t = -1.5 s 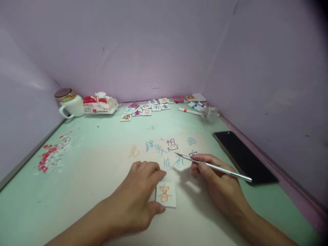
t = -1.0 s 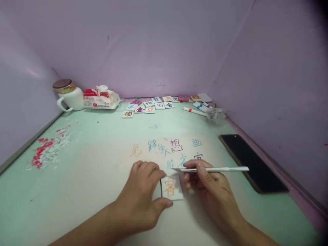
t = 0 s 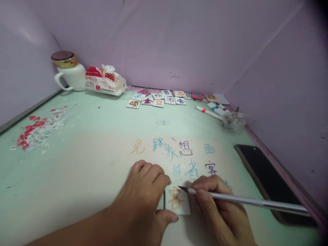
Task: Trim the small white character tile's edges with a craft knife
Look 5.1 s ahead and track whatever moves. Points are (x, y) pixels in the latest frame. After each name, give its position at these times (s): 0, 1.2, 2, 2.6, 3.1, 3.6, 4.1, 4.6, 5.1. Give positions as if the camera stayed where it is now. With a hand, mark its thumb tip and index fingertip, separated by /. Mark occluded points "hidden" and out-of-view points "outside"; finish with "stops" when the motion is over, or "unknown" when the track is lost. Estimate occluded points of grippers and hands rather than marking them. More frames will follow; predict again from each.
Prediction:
small white tile with orange character 客: (177, 200) (177, 199) (177, 198) (176, 191) (172, 190) stops
silver craft knife: (241, 200) (235, 207) (235, 201) (229, 214) (195, 187) (195, 188) (195, 188) (193, 187) (190, 186)
left hand: (165, 208)/(170, 194) (165, 208)/(169, 194) (168, 208)/(170, 194) (172, 206)/(175, 175) (162, 198)/(176, 174) (166, 197)/(175, 176) (167, 197)/(178, 177) stops
right hand: (200, 190)/(194, 197) (191, 192)/(188, 198) (195, 189)/(191, 199) (217, 182)/(204, 169) (208, 188)/(196, 190) (208, 190)/(197, 188) (212, 188)/(196, 186) (212, 188)/(196, 188) (206, 185)/(194, 188)

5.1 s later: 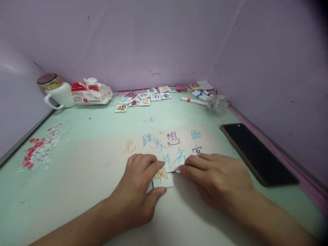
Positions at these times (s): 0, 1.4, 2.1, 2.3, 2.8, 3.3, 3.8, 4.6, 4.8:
silver craft knife: (178, 172) (180, 175) (179, 179) (178, 179) (180, 180) (195, 174) (190, 180) (181, 180) (181, 181)
left hand: (159, 185)/(166, 166) (159, 185)/(165, 165) (161, 187)/(162, 166) (162, 188)/(162, 166) (161, 189)/(162, 168) (158, 187)/(164, 167) (163, 193)/(164, 166) stops
right hand: (191, 168)/(182, 173) (188, 173)/(187, 179) (188, 179)/(184, 186) (188, 178)/(184, 187) (185, 177)/(182, 186) (195, 175)/(188, 179) (191, 177)/(183, 182) (189, 179)/(186, 185) (189, 180)/(186, 189)

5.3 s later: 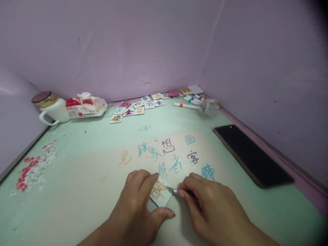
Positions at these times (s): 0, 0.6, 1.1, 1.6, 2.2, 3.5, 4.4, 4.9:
silver craft knife: (177, 192) (177, 193) (195, 178) (198, 174) (196, 175) (194, 175) (174, 189) (176, 194)
left hand: (163, 204)/(160, 177) (164, 202)/(160, 177) (148, 198)/(163, 177) (163, 190)/(169, 196) (157, 175)/(159, 184) (135, 180)/(138, 195) (153, 200)/(161, 178) (153, 200)/(161, 178)
right hand: (185, 191)/(181, 198) (183, 191)/(182, 202) (190, 176)/(189, 184) (186, 175)/(190, 182) (186, 176)/(187, 182) (187, 177)/(189, 182) (188, 191)/(176, 190) (189, 193)/(176, 193)

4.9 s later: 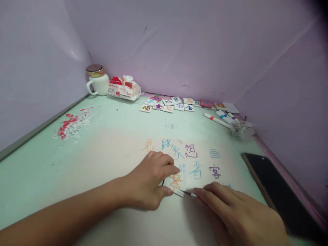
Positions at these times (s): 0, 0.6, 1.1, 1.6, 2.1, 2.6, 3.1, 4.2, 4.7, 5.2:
silver craft knife: (193, 195) (190, 194) (204, 196) (196, 197) (193, 193) (191, 198) (193, 191) (190, 197) (193, 195) (209, 193)
left hand: (167, 191)/(182, 175) (168, 193)/(181, 175) (175, 199)/(178, 171) (165, 189)/(189, 175) (168, 188)/(184, 175) (169, 188)/(181, 173) (169, 186)/(179, 171) (169, 186)/(178, 170) (170, 187)/(178, 169) (173, 188)/(181, 165)
right hand: (209, 200)/(193, 195) (208, 198)/(193, 197) (203, 196)/(194, 192) (204, 199)/(196, 199) (203, 195)/(194, 194) (201, 199)/(195, 204) (202, 193)/(194, 196) (199, 196)/(194, 202) (201, 196)/(195, 200) (204, 188)/(198, 190)

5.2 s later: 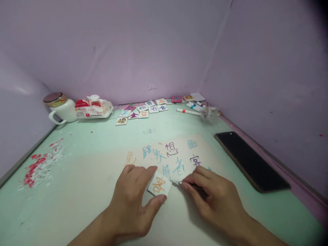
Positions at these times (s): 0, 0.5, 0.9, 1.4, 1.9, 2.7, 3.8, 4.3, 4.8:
silver craft knife: (193, 187) (181, 185) (179, 187) (197, 177) (208, 181) (212, 188) (211, 182) (198, 190) (191, 177)
left hand: (159, 195)/(161, 170) (157, 198)/(167, 180) (158, 198)/(167, 181) (163, 201)/(166, 172) (156, 200)/(164, 178) (156, 202)/(167, 180) (156, 200)/(167, 184) (161, 192)/(157, 172) (158, 194)/(163, 175)
right hand: (187, 183)/(184, 187) (184, 184)/(182, 189) (185, 187)/(183, 193) (197, 181)/(189, 180) (191, 181)/(178, 161) (185, 186)/(179, 189) (182, 183)/(183, 193) (194, 177)/(182, 167) (190, 178)/(184, 179)

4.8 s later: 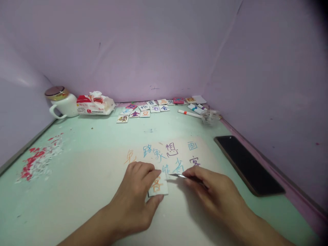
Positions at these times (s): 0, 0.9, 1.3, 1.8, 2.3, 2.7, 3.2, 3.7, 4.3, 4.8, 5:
silver craft knife: (191, 178) (177, 179) (176, 180) (174, 183) (175, 188) (177, 180) (175, 179) (171, 179) (171, 179) stops
right hand: (189, 179)/(184, 179) (182, 175)/(181, 181) (181, 176)/(180, 183) (180, 179)/(181, 186) (180, 183)/(182, 189) (183, 177)/(183, 184) (180, 176)/(179, 181) (176, 176)/(177, 181) (176, 176)/(178, 183) (177, 178)/(177, 184) (178, 179)/(179, 186)

